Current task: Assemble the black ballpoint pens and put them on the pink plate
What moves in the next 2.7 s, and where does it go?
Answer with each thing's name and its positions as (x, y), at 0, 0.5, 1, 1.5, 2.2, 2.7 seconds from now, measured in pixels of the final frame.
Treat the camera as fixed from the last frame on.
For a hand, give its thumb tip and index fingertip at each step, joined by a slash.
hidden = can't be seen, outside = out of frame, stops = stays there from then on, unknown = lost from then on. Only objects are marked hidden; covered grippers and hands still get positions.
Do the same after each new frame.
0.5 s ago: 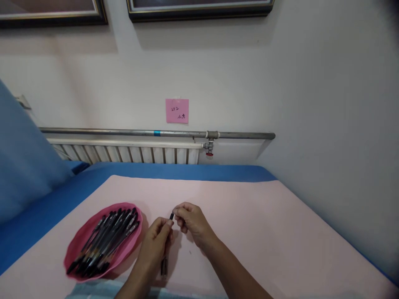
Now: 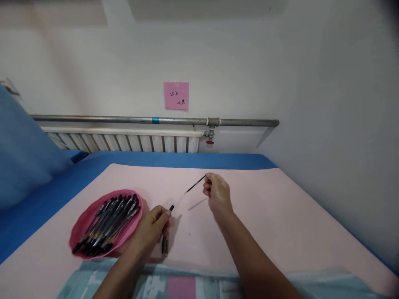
black pen barrel: (162, 222) (154, 237) (153, 234) (156, 238) (156, 242) (155, 239)
thin black ink refill: (195, 184) (168, 219) (162, 229) (163, 235) (162, 237) (159, 234)
left hand: (171, 210)/(169, 221) (163, 219)/(161, 229) (160, 216)/(157, 224) (158, 218)/(158, 225) (164, 222)/(160, 226) (159, 224)/(158, 227)
right hand: (206, 175)/(207, 178) (174, 202)/(175, 203) (167, 210)/(166, 213) (163, 218)/(162, 221) (164, 220)/(165, 223) (162, 221)/(162, 225)

